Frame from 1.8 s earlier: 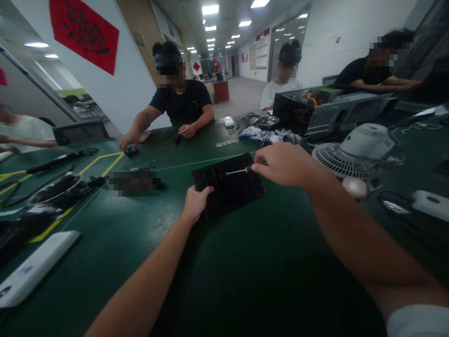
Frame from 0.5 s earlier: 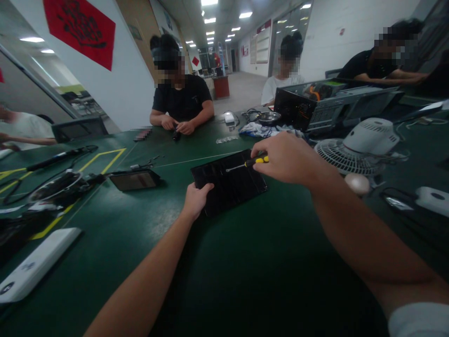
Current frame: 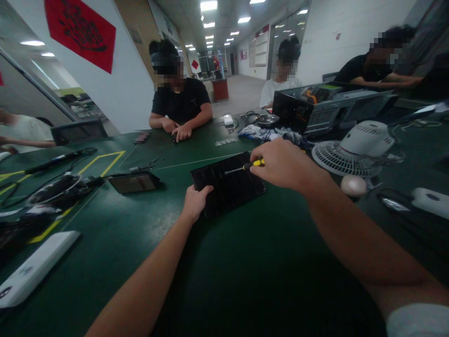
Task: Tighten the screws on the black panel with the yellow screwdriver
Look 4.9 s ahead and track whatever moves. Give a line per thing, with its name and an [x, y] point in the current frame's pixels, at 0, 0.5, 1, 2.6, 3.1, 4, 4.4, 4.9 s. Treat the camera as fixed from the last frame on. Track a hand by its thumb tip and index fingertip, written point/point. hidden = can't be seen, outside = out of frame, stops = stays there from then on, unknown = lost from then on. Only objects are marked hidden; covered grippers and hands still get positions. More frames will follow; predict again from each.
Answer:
yellow and black screwdriver: [249, 166] [251, 168] [250, 162] hidden [266, 167] [279, 176] stops

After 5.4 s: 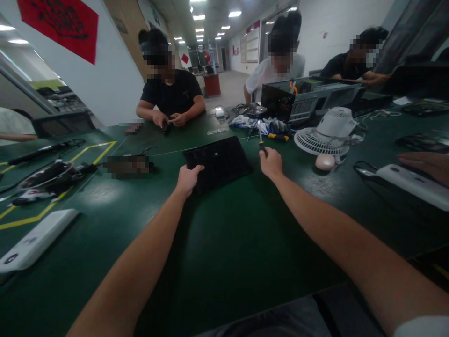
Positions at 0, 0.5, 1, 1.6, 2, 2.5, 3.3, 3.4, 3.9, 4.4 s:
yellow and black screwdriver: [262, 146] [260, 152] [261, 155] [255, 146] [261, 140] [246, 126] [234, 139] stops
right hand: [261, 152]/[260, 151] [253, 152]/[254, 150] [254, 156]/[253, 149] [255, 151]/[257, 150] [260, 144]/[259, 146] [250, 131]/[246, 126] [242, 137]/[232, 139] [242, 138]/[231, 140] stops

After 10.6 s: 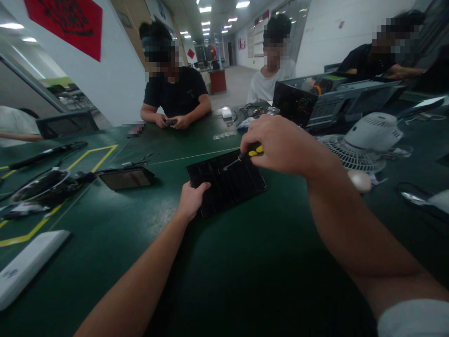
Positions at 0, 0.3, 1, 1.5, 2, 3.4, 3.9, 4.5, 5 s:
right hand: [254, 155]/[245, 156] [255, 155]/[247, 155] [255, 156]/[248, 153] [254, 157]/[248, 154] [252, 156]/[248, 154] [257, 154]/[250, 150] [256, 156]/[250, 153] [254, 159]/[257, 157] [262, 155]/[258, 151]

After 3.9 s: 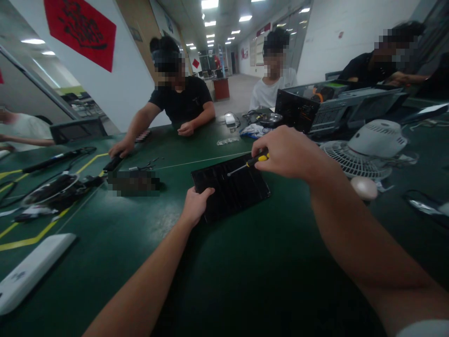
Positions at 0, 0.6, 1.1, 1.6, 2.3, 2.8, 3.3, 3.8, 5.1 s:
right hand: [260, 162]/[254, 159] [258, 165]/[261, 163] [266, 161]/[262, 157] [262, 161]/[257, 157] [260, 165]/[263, 163] [268, 167]/[265, 158] [264, 162]/[260, 156] stops

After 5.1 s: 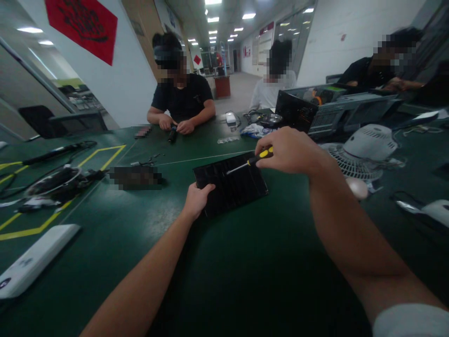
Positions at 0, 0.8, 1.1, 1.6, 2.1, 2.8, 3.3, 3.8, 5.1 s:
yellow and black screwdriver: [252, 161] [281, 166] [284, 171] [300, 174] [279, 163] [262, 157] [257, 160] [253, 158] [252, 169]
right hand: [260, 162]/[258, 156] [278, 171]/[280, 170] [282, 174]/[281, 177] [293, 176]/[291, 180] [276, 174]/[279, 169] [265, 158]/[264, 157] [265, 160]/[259, 156] [261, 159]/[254, 155] [256, 168]/[254, 161]

